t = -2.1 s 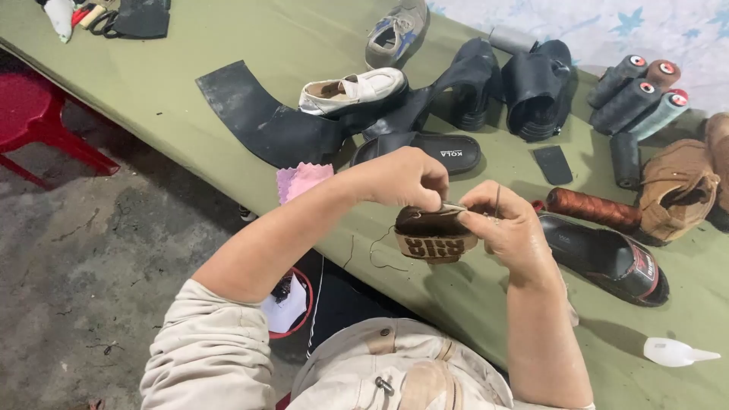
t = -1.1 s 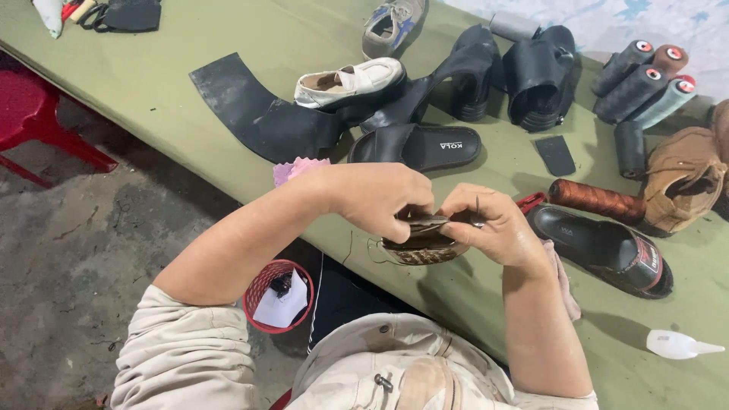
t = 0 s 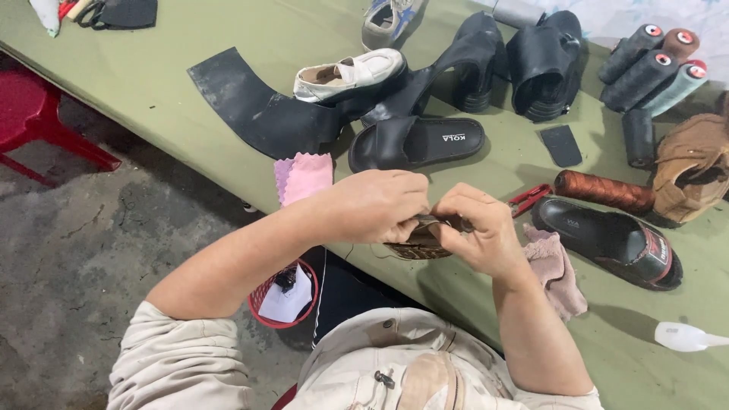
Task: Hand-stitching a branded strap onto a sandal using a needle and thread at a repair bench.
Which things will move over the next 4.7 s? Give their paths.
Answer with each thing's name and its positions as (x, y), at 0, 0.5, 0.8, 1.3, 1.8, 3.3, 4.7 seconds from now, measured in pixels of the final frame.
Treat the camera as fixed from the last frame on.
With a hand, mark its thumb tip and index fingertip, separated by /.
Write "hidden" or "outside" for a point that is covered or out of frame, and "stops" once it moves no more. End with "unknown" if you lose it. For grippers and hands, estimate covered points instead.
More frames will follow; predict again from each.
brown sandal with beige logo strap: (423, 240) (417, 226) (416, 229) (419, 219) (406, 208) (420, 206) (410, 216)
wooden-handled stitching awl: hidden hidden hidden (491, 201) (437, 310) (415, 196) (405, 201)
left hand: (414, 219)/(414, 206) (405, 205)/(399, 199) (407, 210)/(401, 203) (403, 179)/(405, 174) (360, 160)/(366, 162) (379, 175)/(381, 173) (385, 198)/(376, 200)
right hand: (428, 223)/(431, 219) (420, 219)/(423, 193) (420, 211)/(421, 203) (460, 181)/(472, 172) (450, 319)/(432, 275) (420, 205)/(407, 196) (416, 209)/(402, 198)

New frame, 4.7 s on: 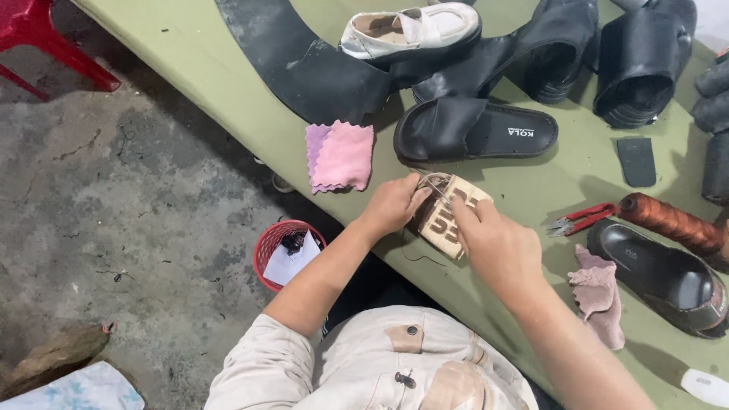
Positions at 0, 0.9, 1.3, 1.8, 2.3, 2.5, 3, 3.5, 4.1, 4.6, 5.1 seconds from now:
brown sandal with beige logo strap: (451, 218) (466, 218) (464, 218) (465, 218) (460, 214) (468, 212) (468, 211) (462, 210) (463, 205) stops
wooden-handled stitching awl: (458, 207) (456, 216) (458, 210) (461, 209) (456, 201) (449, 207) (448, 200) (440, 194) (442, 194) (435, 192) (433, 198)
left hand: (428, 192)/(415, 192) (427, 190)/(411, 192) (424, 191)/(409, 191) (424, 191)/(409, 191) (424, 187)/(409, 188) (422, 185)/(407, 186) (420, 187)/(407, 189) (419, 188)/(406, 187) stops
right hand: (470, 219)/(455, 203) (454, 216)/(451, 209) (468, 216)/(452, 200) (449, 215)/(451, 196) (452, 201)/(451, 197) (450, 202)/(446, 199) (457, 210)/(442, 192) (452, 209)/(454, 200) (445, 194)/(439, 187) (445, 203)/(434, 188) (434, 192)/(431, 191)

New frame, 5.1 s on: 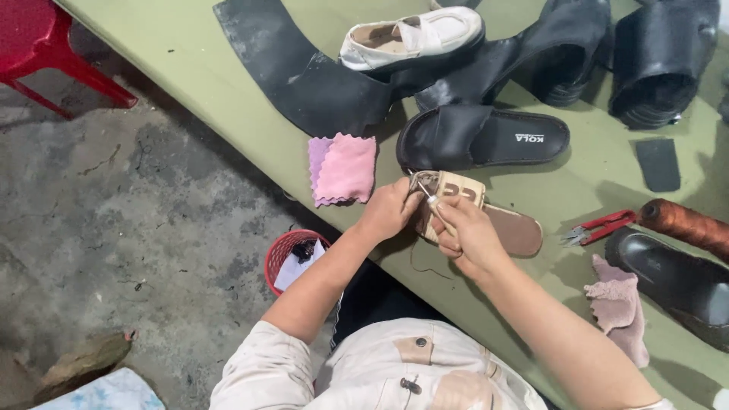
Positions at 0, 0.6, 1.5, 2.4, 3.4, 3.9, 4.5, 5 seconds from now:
brown sandal with beige logo strap: (472, 214) (480, 225) (504, 248) (498, 241) stops
wooden-handled stitching awl: (439, 211) (453, 232) hidden hidden hidden hidden hidden hidden
length of brown thread: (418, 269) hidden hidden hidden (434, 226) (437, 217) (429, 234) hidden
left hand: (423, 194)/(409, 194) (430, 215)/(418, 209) (450, 253)/(447, 236) (442, 245)/(431, 237) (432, 226)/(431, 229) (432, 225)/(430, 229) (427, 239)/(420, 240) (452, 253)/(445, 216)
right hand: (439, 205)/(436, 203) (455, 235)/(449, 238) (461, 245)/(467, 258) (447, 235)/(451, 236) (444, 235)/(448, 241) (451, 238)/(453, 246) (441, 242)/(444, 243) (447, 233)/(451, 237)

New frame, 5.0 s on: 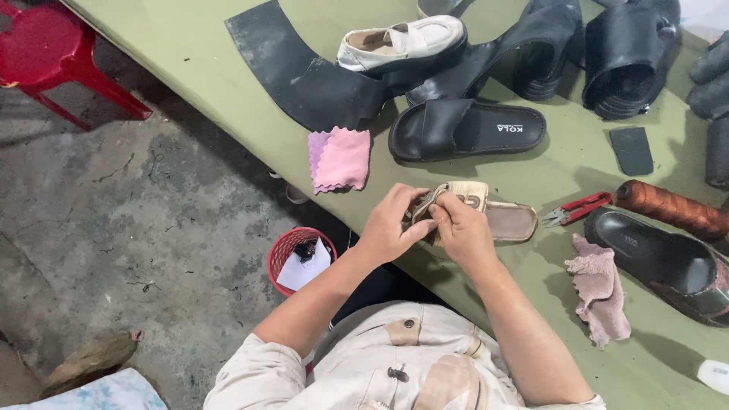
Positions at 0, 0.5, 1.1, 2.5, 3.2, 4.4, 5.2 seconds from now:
wooden-handled stitching awl: hidden hidden hidden hidden hidden (446, 240) (456, 255)
left hand: (434, 222)/(427, 190) (429, 219)/(426, 197) (408, 197)/(413, 200) (417, 202)/(407, 213) (416, 200)/(414, 203) (423, 210)/(422, 214) (431, 212)/(429, 201)
right hand: (432, 208)/(436, 213) (432, 218)/(442, 210) (443, 218)/(450, 195) (434, 221)/(437, 192) (435, 226)/(433, 199) (443, 224)/(442, 198) (438, 220)/(452, 194)

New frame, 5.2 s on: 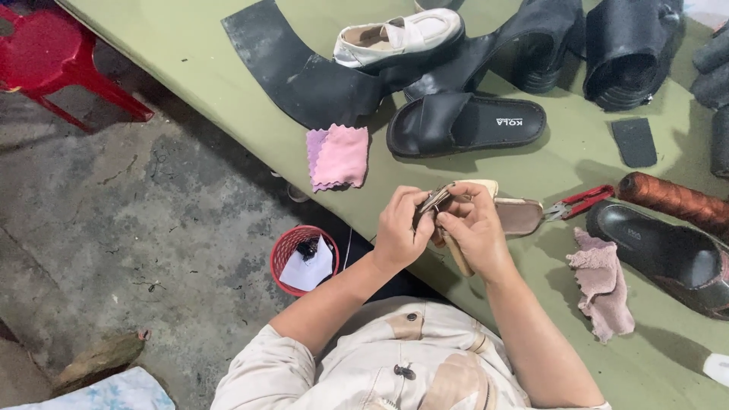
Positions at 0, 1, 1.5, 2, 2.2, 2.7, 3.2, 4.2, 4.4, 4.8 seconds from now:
wooden-handled stitching awl: (456, 252) (429, 202) (434, 208) (438, 219) (435, 205) (438, 220) (451, 225) (456, 221) (455, 220) (459, 226)
left hand: (429, 209)/(427, 198) (418, 177)/(418, 167) (418, 177)/(420, 167) (420, 174)/(422, 165) (419, 175)/(421, 167) (421, 176)/(423, 165) (419, 174)/(421, 164) (417, 180)/(422, 173) stops
right hand: (437, 217)/(450, 191) (432, 210)/(431, 182) (432, 209)/(431, 184) (441, 209)/(433, 188) (438, 216)/(437, 189) (446, 211)/(433, 194) (448, 235)/(446, 208) (462, 216)/(451, 207) (454, 220)/(451, 211) (448, 231)/(456, 214)

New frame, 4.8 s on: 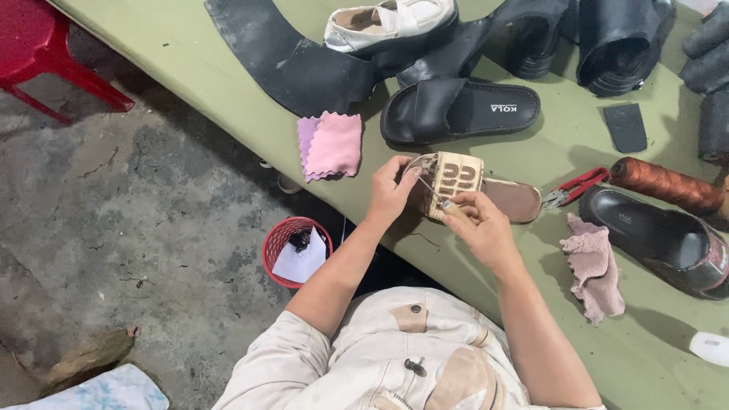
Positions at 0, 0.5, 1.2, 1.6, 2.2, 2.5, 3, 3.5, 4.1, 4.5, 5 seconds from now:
wooden-handled stitching awl: (457, 213) (459, 214) (551, 219) stops
length of brown thread: (421, 171) (421, 171) (429, 160) (432, 172) (452, 173) (418, 155) (401, 144) (402, 146) (400, 150) (379, 151) (410, 141)
left hand: (415, 169)/(417, 163) (418, 167)/(415, 164) (415, 167)/(418, 165) (410, 166)/(408, 151) (400, 163)/(403, 163) (402, 161)/(406, 161) (399, 160)/(402, 160) (395, 157)/(400, 153) (391, 156)/(396, 158) (357, 125)/(355, 137) (383, 135)/(400, 109)
right hand: (446, 218)/(454, 200) (460, 213)/(453, 202) (418, 191)/(431, 175) (444, 187)/(447, 188) (523, 196)/(522, 194) (437, 165)/(431, 161) (409, 161)/(406, 153) (410, 159)/(410, 156) (412, 161)/(411, 158) (415, 168)/(410, 145) (454, 148)/(435, 134)

